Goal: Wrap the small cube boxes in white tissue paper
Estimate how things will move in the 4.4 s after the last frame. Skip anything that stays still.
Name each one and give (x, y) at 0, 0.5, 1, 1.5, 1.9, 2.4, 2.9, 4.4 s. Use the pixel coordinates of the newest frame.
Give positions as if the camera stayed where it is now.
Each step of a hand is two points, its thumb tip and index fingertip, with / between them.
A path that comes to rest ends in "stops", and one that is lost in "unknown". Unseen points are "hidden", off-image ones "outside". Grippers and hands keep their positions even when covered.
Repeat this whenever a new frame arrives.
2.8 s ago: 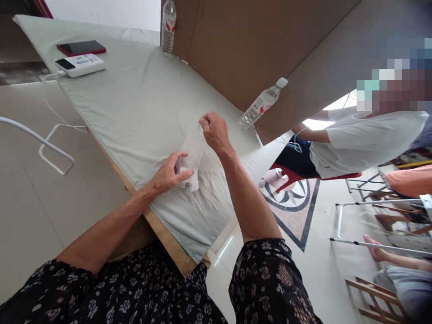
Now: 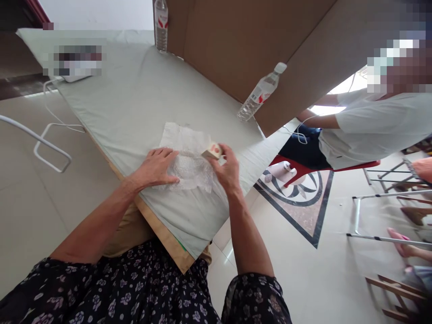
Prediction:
small cube box with red logo: (213, 153) (234, 158) (234, 158) (234, 158) (201, 157) (185, 161) stops
left hand: (176, 178)/(178, 154) (176, 178)/(177, 153) (181, 177)/(183, 158) (177, 183)/(179, 158) (177, 183)/(178, 154) (177, 183)/(179, 153) (175, 182)/(175, 156) (183, 156)/(178, 159)
right hand: (207, 158)/(213, 145) (195, 167)/(200, 153) (185, 173)/(190, 159) (231, 162)/(240, 152) (198, 162)/(202, 148) (185, 168)/(184, 152) (183, 168)/(185, 150) (190, 160)/(194, 163)

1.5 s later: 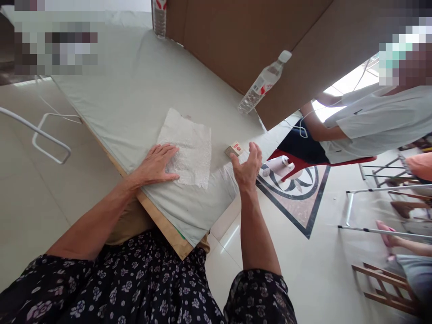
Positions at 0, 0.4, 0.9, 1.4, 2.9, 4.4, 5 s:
small cube box with red logo: (235, 151) (202, 149) (185, 153) (185, 153) (186, 151) (171, 158) (168, 160)
white tissue paper sheet: (185, 148) (184, 150) (184, 146) (183, 146) (188, 140) (184, 143) (180, 144)
left hand: (177, 175)/(179, 150) (177, 175)/(179, 146) (177, 176)/(179, 145) (175, 174)/(175, 148) (183, 147)/(178, 151) (170, 151)/(167, 147) (165, 153)/(155, 152)
right hand: (231, 155)/(241, 145) (199, 154)/(203, 140) (185, 161)/(185, 144) (184, 160)/(185, 142) (190, 151)/(194, 155) (180, 161)/(176, 158) (175, 160)/(176, 159)

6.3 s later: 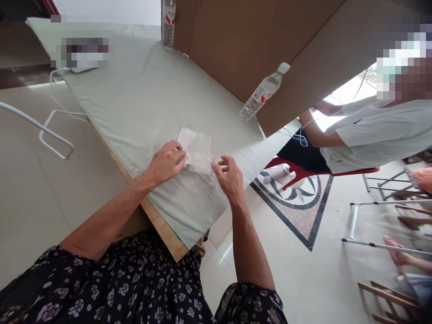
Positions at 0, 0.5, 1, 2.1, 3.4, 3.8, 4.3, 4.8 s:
left hand: (183, 158)/(185, 159) (184, 158)/(187, 160) (185, 160)/(188, 160) (184, 160)/(186, 152) (184, 160)/(187, 148) (185, 161)/(187, 146) (185, 162)/(192, 153) (185, 161)/(194, 153)
right hand: (211, 162)/(216, 159) (197, 158)/(211, 145) (192, 152)/(203, 139) (196, 157)/(194, 140) (204, 138)/(204, 131) (199, 140)/(191, 139) (194, 138)/(195, 127) (189, 137)/(192, 138)

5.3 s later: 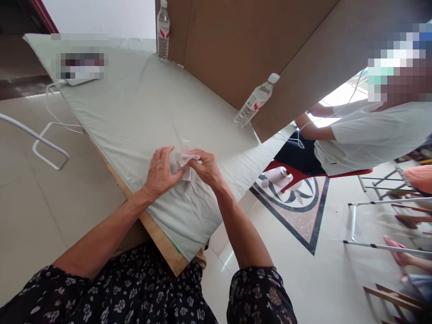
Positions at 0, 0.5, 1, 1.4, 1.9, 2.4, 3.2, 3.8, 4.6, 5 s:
white tissue paper sheet: (182, 162) (181, 173) (181, 162) (179, 163) (179, 165) (178, 167) (172, 165) (177, 162) (181, 159) (182, 160)
left hand: (181, 169)/(177, 152) (173, 177)/(181, 164) (179, 164)/(181, 150) (178, 162)/(176, 148) (177, 161)/(175, 147) (178, 161)/(176, 148) (169, 152)/(174, 149) (167, 152)/(172, 148) (174, 166)/(172, 145) (178, 166)/(178, 153)
right hand: (186, 159)/(182, 160) (188, 174)/(179, 167) (181, 163)/(182, 156) (179, 164)/(183, 153) (180, 165)/(186, 153) (181, 149)/(181, 148) (172, 171)/(170, 168) (175, 168)/(176, 149) (179, 170)/(191, 146) (193, 154)/(194, 148)

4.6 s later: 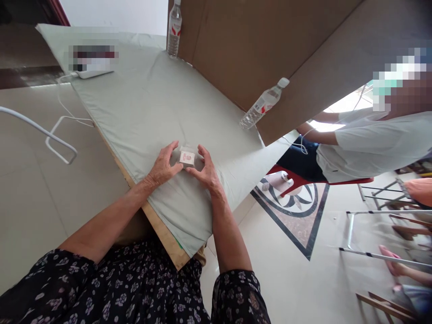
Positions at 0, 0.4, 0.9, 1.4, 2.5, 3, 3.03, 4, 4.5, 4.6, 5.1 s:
left hand: (180, 164)/(179, 142) (183, 164)/(184, 151) (183, 162)/(186, 154) (184, 160)/(184, 153) (185, 161)/(187, 155) (182, 160)/(186, 154) (181, 159)/(185, 154) (181, 164)/(181, 143) (180, 167)/(183, 142) stops
right hand: (184, 168)/(197, 145) (199, 153)/(200, 147) (187, 142)/(191, 147) (189, 149)/(189, 151) (187, 165)/(188, 151) (189, 165)/(194, 149) (190, 165)/(195, 149) (185, 167)/(196, 146) (186, 167)/(190, 152) (189, 165)/(191, 155) (190, 154)/(186, 158)

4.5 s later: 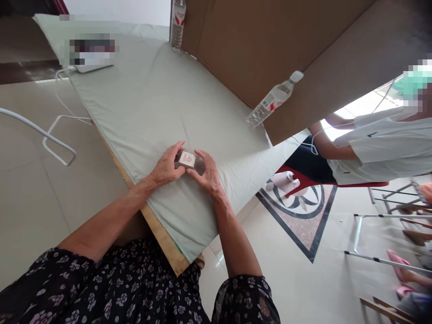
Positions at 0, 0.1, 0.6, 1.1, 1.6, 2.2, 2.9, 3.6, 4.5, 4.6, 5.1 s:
small cube box with red logo: (187, 160) (187, 160) (186, 160) (189, 163) (185, 169) (188, 167) (241, 159) stops
white tissue paper sheet: (187, 160) (187, 160) (186, 159) (193, 153) (191, 158) (193, 156) (193, 150) (193, 163) (191, 157) (191, 155) (194, 157)
left hand: (181, 167)/(184, 141) (182, 167)/(185, 141) (188, 160)/(187, 143) (190, 170)/(190, 147) (187, 165)/(189, 149) (191, 164)/(184, 155) (162, 143)/(165, 138) (174, 171)/(167, 175) (183, 173)/(185, 154) stops
right hand: (187, 168)/(192, 151) (190, 166)/(192, 155) (191, 154)/(187, 158) (201, 124)/(198, 128) (200, 135)/(204, 143) (205, 152)/(207, 153) (223, 153)/(225, 146) (199, 183)/(195, 183) (204, 167)/(209, 151) (189, 175)/(193, 157) (232, 161)/(243, 150)

